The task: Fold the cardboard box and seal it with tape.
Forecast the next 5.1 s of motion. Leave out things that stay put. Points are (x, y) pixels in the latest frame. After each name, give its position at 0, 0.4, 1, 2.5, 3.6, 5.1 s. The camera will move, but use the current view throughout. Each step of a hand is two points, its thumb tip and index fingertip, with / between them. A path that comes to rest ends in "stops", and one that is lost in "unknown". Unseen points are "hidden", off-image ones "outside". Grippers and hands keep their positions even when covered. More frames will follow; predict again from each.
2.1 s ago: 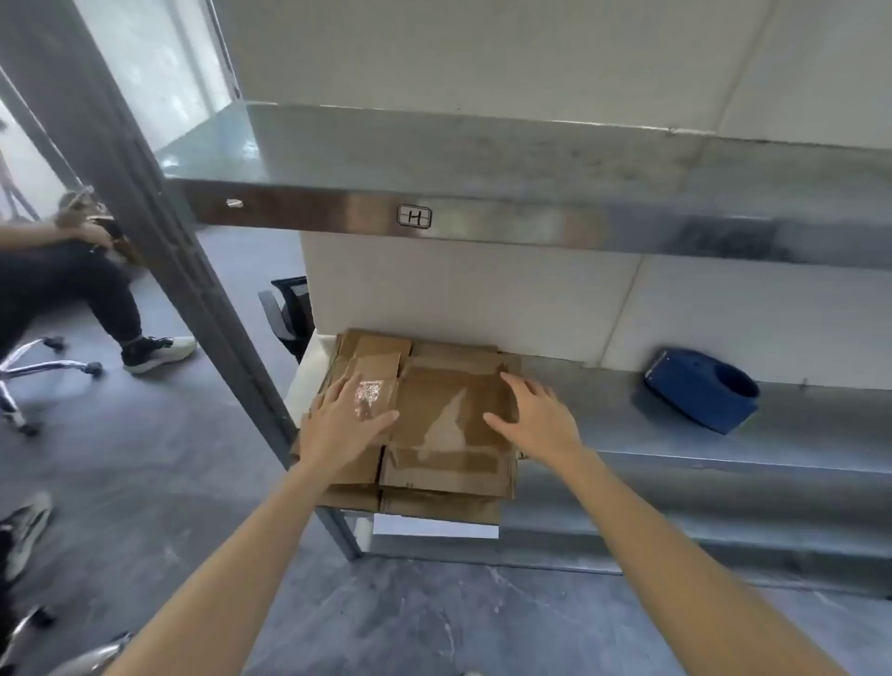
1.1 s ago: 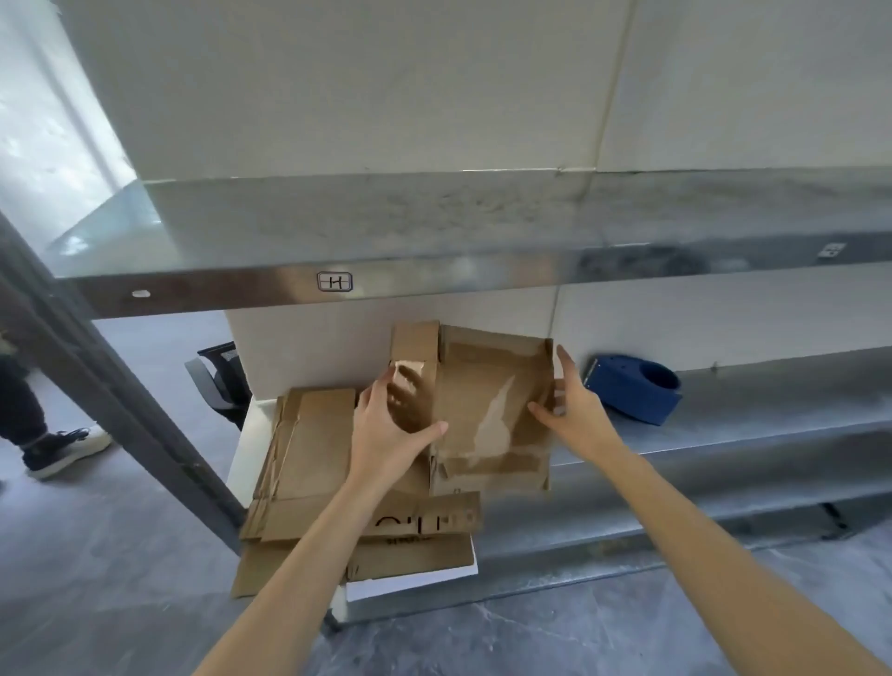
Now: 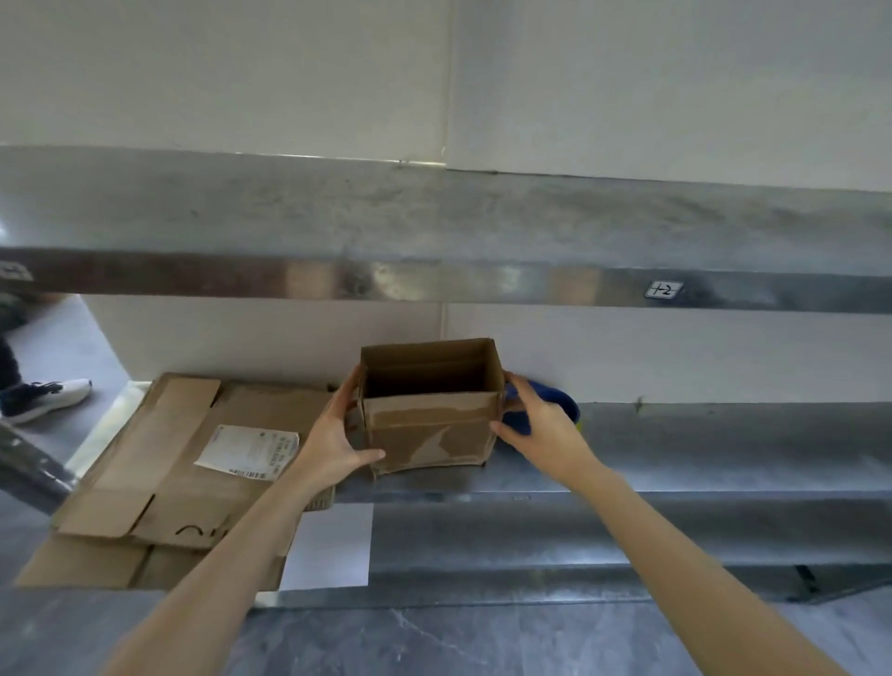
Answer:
small brown cardboard box: (431, 408) (431, 404) (431, 407) (422, 419) (434, 434) (445, 429)
left hand: (391, 454)/(359, 363) (401, 418)/(364, 355) (387, 391)/(376, 352) (377, 413)/(377, 384) (395, 432)/(394, 407) (422, 436)/(421, 415)
right hand: (494, 422)/(500, 372) (478, 390)/(494, 354) (467, 377)/(477, 350) (466, 413)/(462, 382) (474, 426)/(478, 408) (520, 425)/(519, 377)

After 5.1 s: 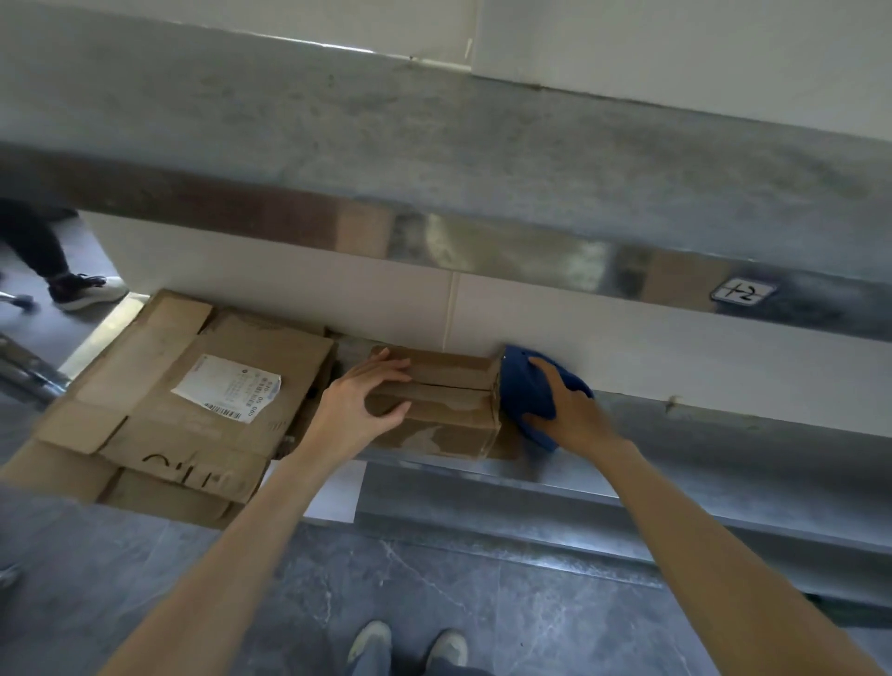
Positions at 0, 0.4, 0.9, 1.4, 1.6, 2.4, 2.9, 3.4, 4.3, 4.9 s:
small brown cardboard box: (435, 401) (435, 402) (429, 399) (427, 410) (408, 420) (415, 428) (415, 428) (415, 428) (415, 409) (410, 409)
blue tape dispenser: (541, 396) (543, 393) (550, 387) (486, 361) (442, 378) (419, 378) (423, 377) (429, 378) (493, 409) (486, 400)
left hand: (407, 406)/(409, 383) (407, 404)/(411, 380) (404, 400)/(405, 375) (396, 406)/(393, 369) (386, 407)/(386, 377) (354, 354)/(369, 328) (388, 344)/(410, 331) (373, 349)/(387, 346) (382, 397)/(371, 361) (379, 397)/(368, 367)
right hand: (524, 407)/(534, 354) (530, 404)/(531, 346) (538, 396)/(536, 345) (486, 377)/(475, 325) (427, 395)/(434, 342) (414, 410)/(402, 356) (422, 421)/(402, 362) (429, 410)/(409, 353) (488, 425)/(471, 367) (462, 406)/(452, 362)

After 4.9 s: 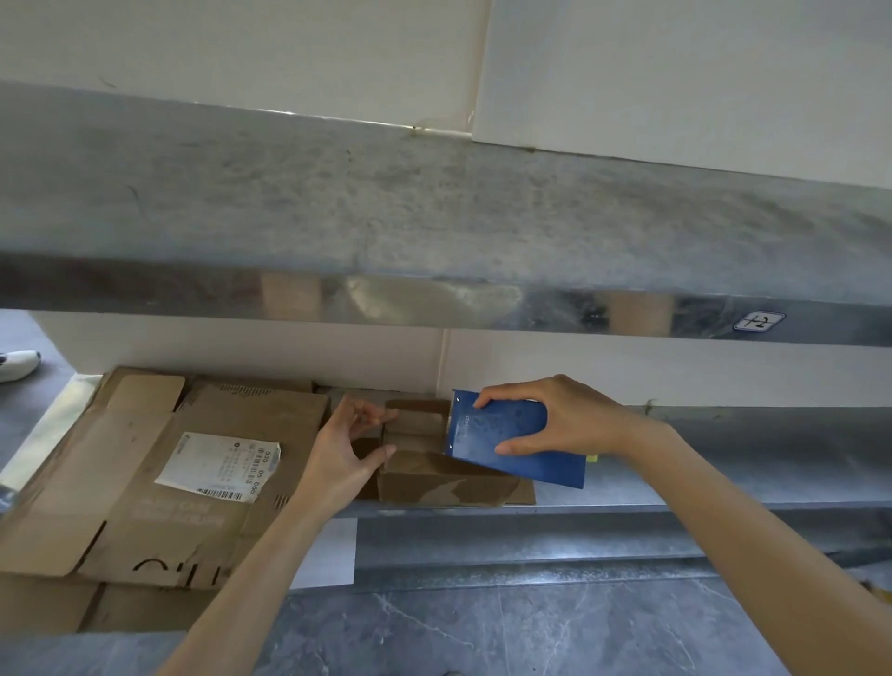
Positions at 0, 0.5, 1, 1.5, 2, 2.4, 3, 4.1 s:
small brown cardboard box: (435, 457) (430, 455) (430, 455) (426, 457) (441, 457) (451, 454) (480, 448) (478, 449)
blue tape dispenser: (517, 438) (514, 436) (513, 438) (513, 443) (521, 450) (546, 449) (619, 451) (584, 446)
left hand: (394, 449)/(381, 421) (374, 427)/(376, 432) (382, 427)/(371, 416) (377, 442)/(359, 422) (462, 483)/(442, 403) (460, 482)/(442, 392) (462, 481)/(448, 394) (463, 477)/(454, 399)
right hand: (492, 447)/(473, 405) (492, 447)/(468, 403) (493, 448)/(470, 405) (493, 450)/(469, 406) (504, 451)/(478, 407) (528, 453)/(500, 413) (601, 460)/(576, 421) (547, 450)/(526, 418)

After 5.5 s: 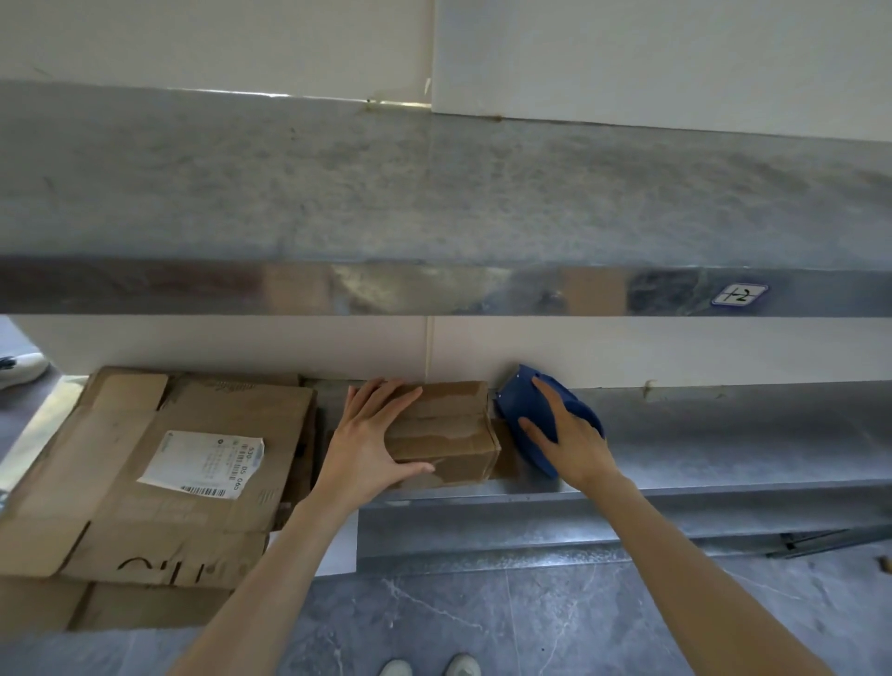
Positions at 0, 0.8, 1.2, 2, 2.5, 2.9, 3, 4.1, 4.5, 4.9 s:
small brown cardboard box: (436, 432) (422, 432) (414, 432) (414, 433) (421, 434) (416, 431) (418, 431) stops
left hand: (435, 463)/(417, 386) (431, 461)/(414, 386) (430, 461)/(402, 380) (429, 457)/(400, 378) (427, 460)/(398, 379) (435, 464)/(387, 373) (427, 433)/(375, 367) (390, 405)/(374, 382) (410, 413)/(377, 368) (404, 402)/(371, 376)
right hand: (521, 420)/(537, 376) (440, 404)/(441, 375) (441, 418)/(427, 381) (427, 470)/(410, 401) (422, 475)/(445, 364) (425, 410)/(462, 350) (429, 411)/(472, 354) (434, 407)/(458, 378) (468, 397)/(466, 375) (471, 402)/(478, 383)

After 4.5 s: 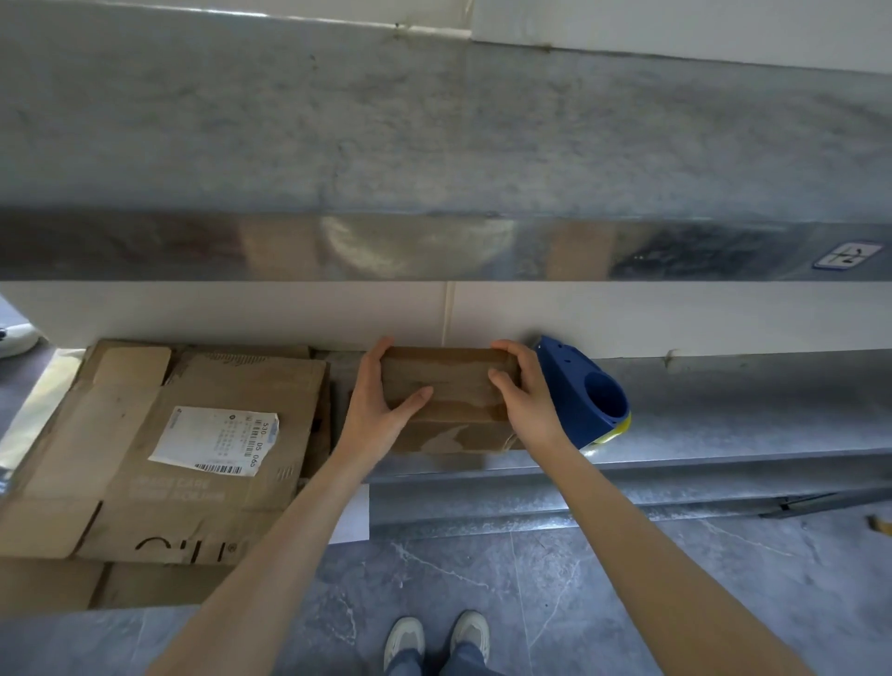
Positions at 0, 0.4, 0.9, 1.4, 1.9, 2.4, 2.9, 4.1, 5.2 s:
small brown cardboard box: (446, 399) (450, 401) (446, 402) (463, 407) (501, 410) (506, 419) (507, 424) (534, 436) (534, 436)
blue tape dispenser: (581, 392) (581, 392) (581, 392) (581, 392) (581, 392) (573, 393) (573, 388) (620, 396) (649, 433)
left hand: (432, 386)/(396, 339) (426, 375)/(390, 348) (445, 373)/(431, 327) (446, 365)/(422, 332) (462, 379)/(406, 352) (482, 404)/(419, 369) (462, 404)/(419, 366) (514, 368)/(516, 339) (482, 439)/(481, 400)
right hand: (492, 369)/(489, 346) (495, 374)/(502, 354) (458, 378)/(457, 340) (472, 390)/(450, 355) (523, 392)/(502, 361) (576, 401)/(573, 357) (565, 413)/(556, 344) (628, 424)/(594, 367) (661, 453)/(628, 412)

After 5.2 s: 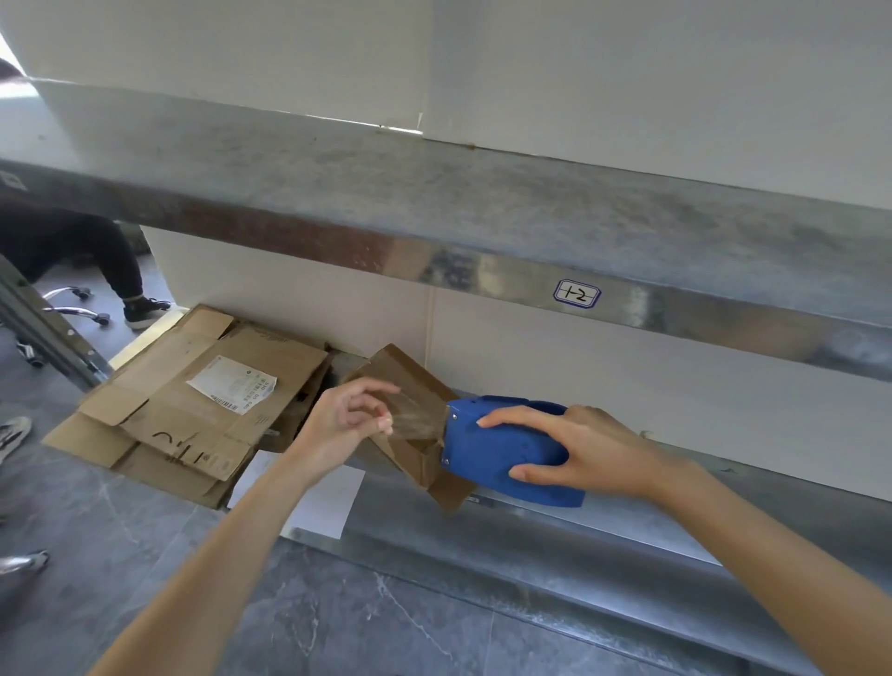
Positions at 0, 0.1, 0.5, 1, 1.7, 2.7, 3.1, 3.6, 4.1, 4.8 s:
blue tape dispenser: (511, 449) (519, 459) (544, 469) (530, 464) (526, 465) (523, 466) (525, 460) (494, 449) (543, 427) (505, 423)
left hand: (391, 423)/(397, 391) (390, 432)/(398, 401) (418, 458)/(421, 429) (417, 454)/(418, 425) (407, 445)/(413, 424) (424, 460)/(415, 418) (440, 465)/(446, 401) (416, 467)/(430, 411) stops
right hand: (511, 465)/(482, 416) (516, 475)/(486, 428) (533, 484)/(499, 444) (522, 478)/(489, 439) (517, 479)/(491, 432) (514, 483)/(490, 435) (515, 476)/(483, 428) (490, 472)/(456, 425) (540, 449)/(511, 406) (491, 436)/(462, 393)

